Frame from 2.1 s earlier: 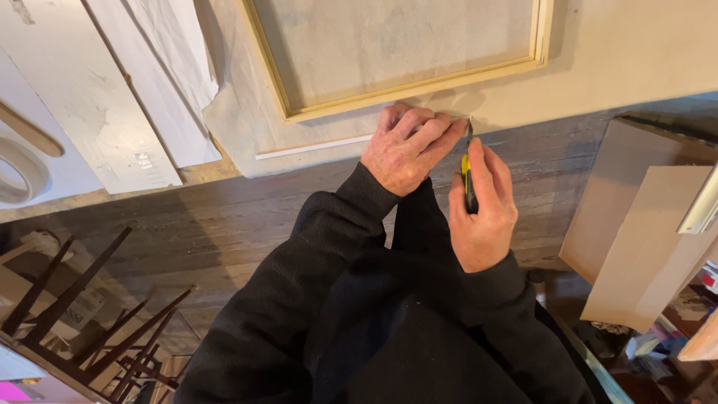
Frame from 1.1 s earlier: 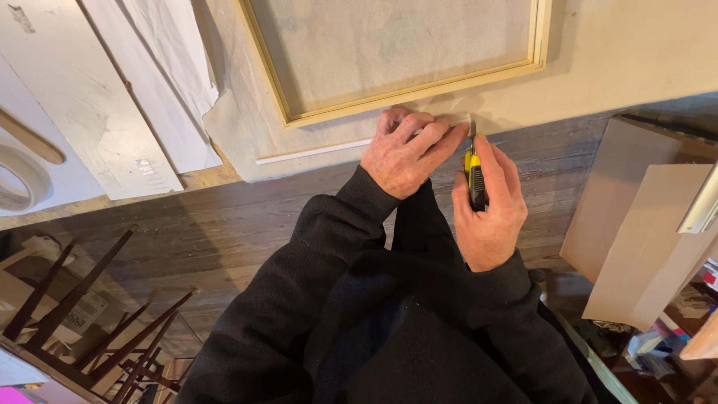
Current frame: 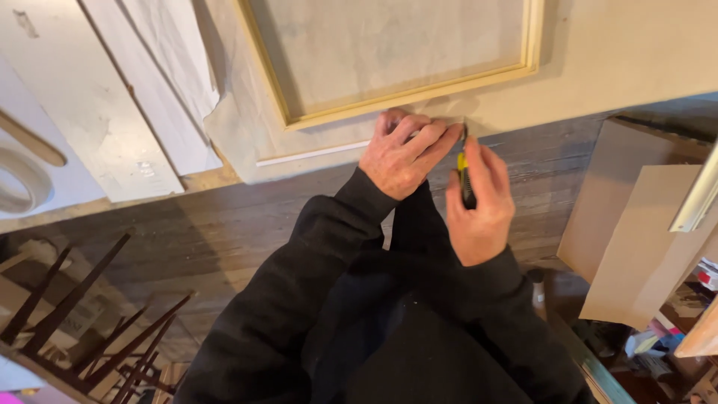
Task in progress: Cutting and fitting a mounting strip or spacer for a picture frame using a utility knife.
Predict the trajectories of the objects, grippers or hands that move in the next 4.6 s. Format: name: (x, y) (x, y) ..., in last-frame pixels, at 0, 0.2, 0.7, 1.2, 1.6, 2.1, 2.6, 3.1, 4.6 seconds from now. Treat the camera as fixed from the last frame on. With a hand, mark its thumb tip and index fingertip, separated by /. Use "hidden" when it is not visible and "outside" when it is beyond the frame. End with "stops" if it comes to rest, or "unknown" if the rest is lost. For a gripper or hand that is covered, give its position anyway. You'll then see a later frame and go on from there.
yellow and black utility knife: (463, 171) (465, 171) (467, 169) (473, 170) (485, 164) (472, 170) (467, 174) (486, 169) (487, 334)
thin white spacer strip: (360, 145) (360, 143) (360, 143) (360, 144) (360, 144) (361, 143) (359, 143) (358, 144) (258, 289)
left hand: (440, 146)/(462, 125) (442, 143)/(459, 124) (443, 143)/(463, 122) (446, 139)/(461, 124) (442, 142)/(462, 124) (446, 140)/(463, 125) (440, 140)/(462, 123) (432, 142)/(458, 128) (269, 321)/(267, 290)
right hand: (451, 170)/(465, 139) (454, 169)/(466, 136) (452, 170)/(472, 136) (468, 168)/(467, 136) (470, 165)/(490, 132) (461, 168)/(473, 136) (456, 176)/(467, 141) (473, 172)/(493, 140) (417, 332)/(464, 307)

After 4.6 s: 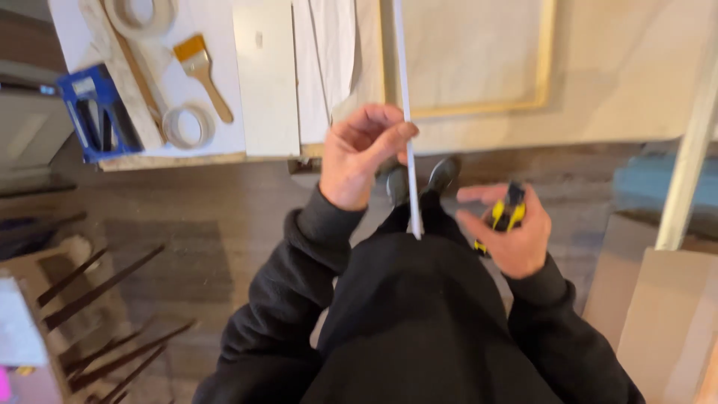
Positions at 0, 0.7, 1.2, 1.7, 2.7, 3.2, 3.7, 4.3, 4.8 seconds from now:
yellow and black utility knife: (504, 214) (529, 280) (508, 316) (474, 330) (499, 309) (506, 302) (509, 299) (513, 289) (513, 273)
thin white spacer strip: (406, 112) (380, 239) (381, 260) (384, 267) (375, 263) (357, 270) (331, 273) (328, 275) (351, 263)
left hand: (408, 127)/(404, 122) (421, 308)/(424, 259) (423, 293)/(433, 286) (428, 321)/(439, 315) (440, 340)/(448, 328) (445, 346)/(453, 333) (446, 353)/(459, 338) (468, 339)/(478, 333) (480, 319)/(499, 302)
right hand: (458, 215)/(490, 198) (450, 280)/(504, 258) (459, 305)/(477, 286) (439, 309)/(462, 302) (449, 305)/(474, 315) (447, 308)/(478, 307) (451, 305)/(481, 300) (458, 293)/(491, 298) (468, 292)/(493, 287)

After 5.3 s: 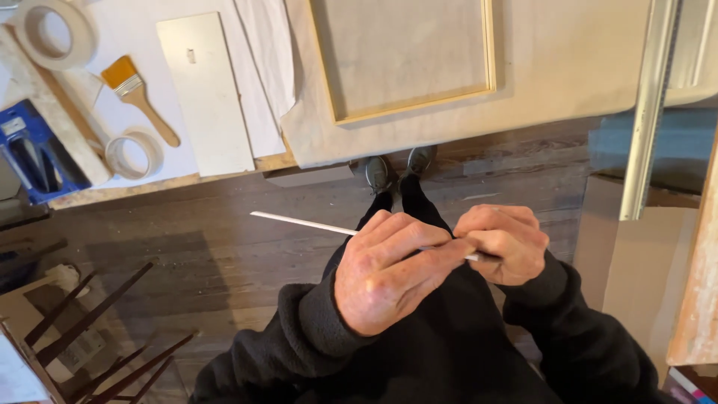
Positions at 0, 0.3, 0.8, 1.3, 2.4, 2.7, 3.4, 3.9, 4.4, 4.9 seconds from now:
yellow and black utility knife: (485, 249) (496, 186) (495, 184) (536, 258) (539, 261) (536, 264) (533, 266) (497, 192) (477, 167) (466, 156)
thin white spacer strip: (360, 235) (377, 158) (396, 145) (410, 216) (362, 276) (368, 275) (370, 254) (375, 147) (387, 128) (390, 128)
left hand: (455, 261)/(467, 245) (443, 164)/(458, 154) (459, 154)/(468, 142) (500, 253)/(511, 242) (515, 321)/(528, 306) (512, 330)/(528, 310) (501, 288)/(514, 276) (440, 144)/(449, 139) (450, 127)/(457, 119) (451, 125)/(458, 127)
right hand: (455, 246)/(464, 242) (484, 177)/(490, 167) (493, 175)/(478, 181) (494, 254)/(516, 244) (506, 298)/(515, 278) (512, 307)/(515, 279) (500, 279)/(504, 258) (487, 195)/(500, 173) (466, 174)/(481, 141) (458, 160)/(466, 132)

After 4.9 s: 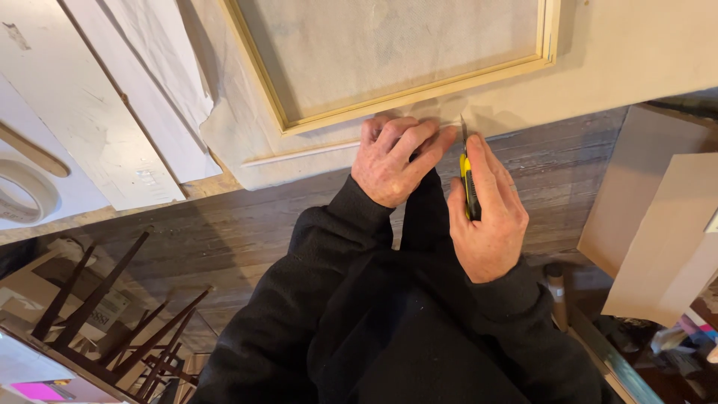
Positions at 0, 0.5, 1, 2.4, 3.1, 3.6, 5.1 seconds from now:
left hand: (441, 134)/(453, 133) (437, 134)/(455, 129) (444, 136)/(454, 127) (435, 149)/(456, 128) stops
right hand: (455, 176)/(466, 140) (451, 173)/(460, 138) (451, 175)/(461, 140) (448, 173)/(460, 139) (450, 181)/(459, 147) (455, 187)/(472, 156) (449, 176)/(459, 143)

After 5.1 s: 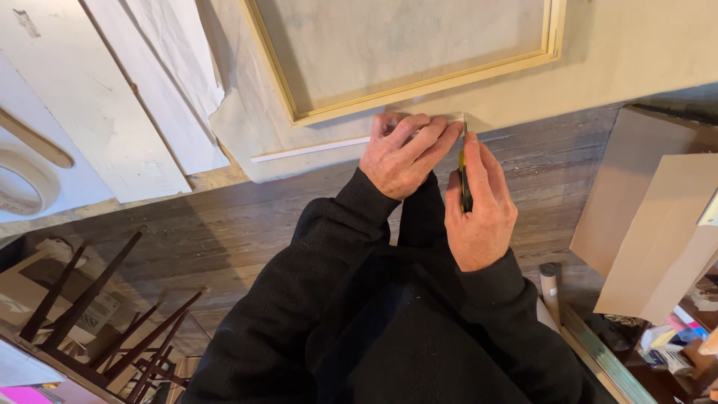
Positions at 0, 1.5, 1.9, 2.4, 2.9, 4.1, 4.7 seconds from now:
yellow and black utility knife: (463, 172) (467, 173) (464, 176) (468, 177) (494, 170) (411, 319) (466, 178)
thin white spacer strip: (358, 140) (355, 146) (356, 145) (356, 146) (354, 148) (338, 188) (338, 188)
left hand: (444, 140)/(462, 122) (441, 146)/(455, 131) (441, 143)/(456, 128) (439, 145)/(457, 128) (436, 143)/(450, 128) (267, 197)/(285, 181) (309, 231)/(304, 225)
right hand: (455, 171)/(466, 137) (455, 180)/(468, 140) (455, 183)/(465, 143) (461, 182)/(462, 141) (479, 174)/(491, 139) (414, 333)/(392, 296) (445, 179)/(456, 153)

